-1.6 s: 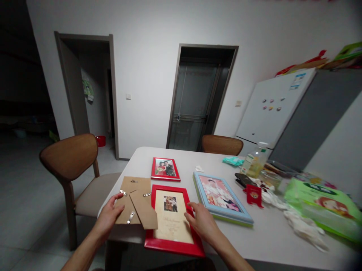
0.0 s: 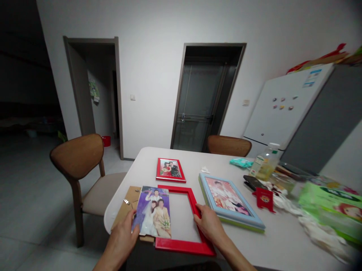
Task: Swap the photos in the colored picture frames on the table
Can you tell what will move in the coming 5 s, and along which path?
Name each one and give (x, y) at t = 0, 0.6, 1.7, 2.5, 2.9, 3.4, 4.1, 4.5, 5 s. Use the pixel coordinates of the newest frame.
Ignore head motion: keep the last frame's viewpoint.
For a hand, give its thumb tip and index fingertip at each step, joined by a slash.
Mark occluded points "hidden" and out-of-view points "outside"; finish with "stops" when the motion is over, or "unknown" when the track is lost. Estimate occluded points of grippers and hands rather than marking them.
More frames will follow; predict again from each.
purple wedding photo with cream insert sheet: (153, 212) (153, 209) (183, 212) (183, 212) (183, 212) (184, 214) (192, 207) (182, 214) (180, 215)
left hand: (137, 223)/(138, 212) (150, 239)/(158, 214) (174, 251)/(173, 226) (170, 256)/(173, 241) (170, 258)/(172, 240) (170, 259)/(173, 238) (168, 257)/(170, 236) (167, 257)/(172, 233) (168, 260)/(172, 235)
right hand: (197, 213)/(195, 204) (166, 207)/(168, 189) (194, 202)/(186, 195) (192, 198)/(189, 193) (192, 198)/(188, 195) (194, 200)/(190, 196) (204, 196)/(198, 189) (194, 202)/(189, 197) (186, 205)/(190, 204)

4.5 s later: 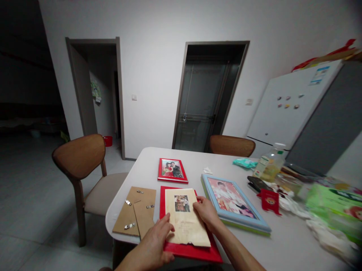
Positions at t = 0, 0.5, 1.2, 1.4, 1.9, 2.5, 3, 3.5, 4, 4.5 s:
red picture frame: (187, 221) (185, 221) (185, 221) (185, 221) (185, 221) (178, 217) (173, 215) stops
brown backing board with stand: (136, 212) (136, 212) (137, 212) (136, 212) (179, 212) (177, 216) (172, 213) stops
left hand: (169, 261)/(174, 236) (170, 265)/(174, 238) (123, 240)/(127, 221) (125, 235)/(126, 217) (174, 240)/(174, 222) (175, 244)/(174, 226) (169, 259)/(166, 239) (169, 258)/(166, 240) (170, 257)/(166, 240) (171, 255)/(167, 239)
right hand: (197, 204)/(192, 199) (189, 207)/(193, 206) (133, 240)/(134, 216) (141, 231)/(139, 206) (197, 228)/(186, 211) (192, 233)/(181, 221) (186, 214)/(181, 209) (188, 211)/(182, 211) (177, 234)/(171, 235) (175, 250)/(171, 244)

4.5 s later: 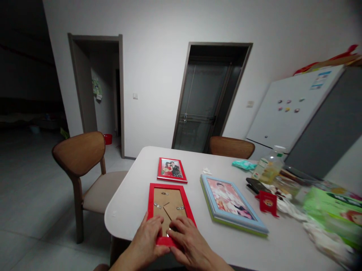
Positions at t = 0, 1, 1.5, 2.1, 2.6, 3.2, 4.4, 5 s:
red picture frame: (171, 214) (171, 216) (170, 216) (171, 217) (171, 216) (165, 201) (225, 186) (234, 195)
purple wedding photo with cream insert sheet: hidden hidden hidden hidden hidden (167, 198) (225, 186) (233, 194)
left hand: (168, 252)/(166, 237) (168, 255)/(168, 230) (167, 258)/(166, 232) (166, 261)/(166, 235) (166, 241)/(172, 235) (171, 217)/(162, 201) (220, 196)/(216, 195) (185, 185)/(180, 174)
right hand: (172, 248)/(169, 242) (161, 210)/(156, 211) (163, 212)/(155, 210) (163, 192)/(165, 194) (170, 186)/(168, 189) (175, 199)/(177, 192) (249, 196)/(245, 185) (231, 198)/(224, 188)

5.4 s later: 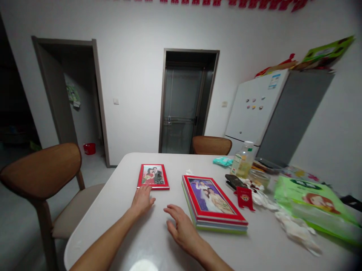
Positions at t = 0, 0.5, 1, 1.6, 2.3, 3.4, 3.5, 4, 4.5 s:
red picture frame: (153, 176) (153, 181) (148, 204) (127, 208) (142, 221) (146, 223) stops
couple photo with white backing sheet: (153, 175) (153, 181) (148, 202) hidden hidden hidden hidden hidden hidden
left hand: (155, 199)/(153, 187) (154, 204)/(150, 191) (139, 231)/(146, 221) (125, 221)/(116, 195) (120, 252)/(117, 227) (129, 266)/(129, 244) (129, 266)/(129, 247) (129, 266)/(125, 254) (132, 264)/(125, 255)
right hand: (170, 222)/(163, 209) (167, 201)/(170, 192) (163, 208)/(162, 202) (131, 221)/(130, 202) (147, 240)/(145, 224) (131, 234)/(130, 233) (130, 229)/(130, 231) (134, 222)/(134, 221) (156, 224)/(153, 227)

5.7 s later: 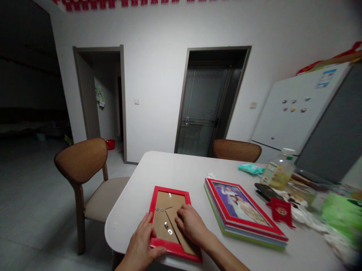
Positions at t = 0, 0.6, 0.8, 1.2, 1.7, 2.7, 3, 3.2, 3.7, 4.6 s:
red picture frame: (171, 219) (172, 220) (172, 220) (173, 220) (171, 217) (174, 220) (176, 220) (177, 221) (177, 221) (177, 228)
left hand: (162, 252)/(157, 240) (161, 250)/(157, 242) (161, 250)/(157, 241) (161, 251)/(156, 242) (160, 247)/(156, 237) (168, 253)/(159, 241) (171, 253)/(163, 243) (172, 254)/(163, 243) (170, 254)/(163, 243) (161, 215)/(164, 212)
right hand: (178, 216)/(179, 221) (168, 225)/(168, 218) (168, 225)/(167, 213) (169, 224)/(167, 213) (168, 220)/(165, 212) (172, 198)/(172, 199) (172, 197)/(170, 196) (182, 204)/(177, 202) (188, 209)/(185, 212) (179, 221)/(173, 208)

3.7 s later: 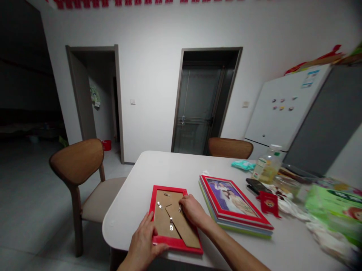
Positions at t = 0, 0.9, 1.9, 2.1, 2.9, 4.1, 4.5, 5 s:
red picture frame: (172, 217) (172, 223) (177, 212) (176, 212) (179, 219) stops
brown backing board with stand: (171, 215) (164, 207) (133, 212) stops
couple photo with white backing sheet: hidden hidden (174, 204) (173, 204) (150, 213) (182, 211) (181, 215) (180, 213)
left hand: (166, 248)/(159, 238) (157, 211)/(160, 209) (174, 229)/(169, 201) (181, 224)/(184, 206) (134, 222)/(133, 211) (163, 217)/(160, 202) (169, 245)/(170, 227) (173, 255)/(175, 229)
right hand: (183, 205)/(180, 209) (173, 217)/(169, 204) (186, 201)/(192, 183) (185, 199)/(191, 184) (193, 212)/(190, 203) (192, 200)/(186, 195) (191, 203)/(185, 198) (189, 201)/(183, 196)

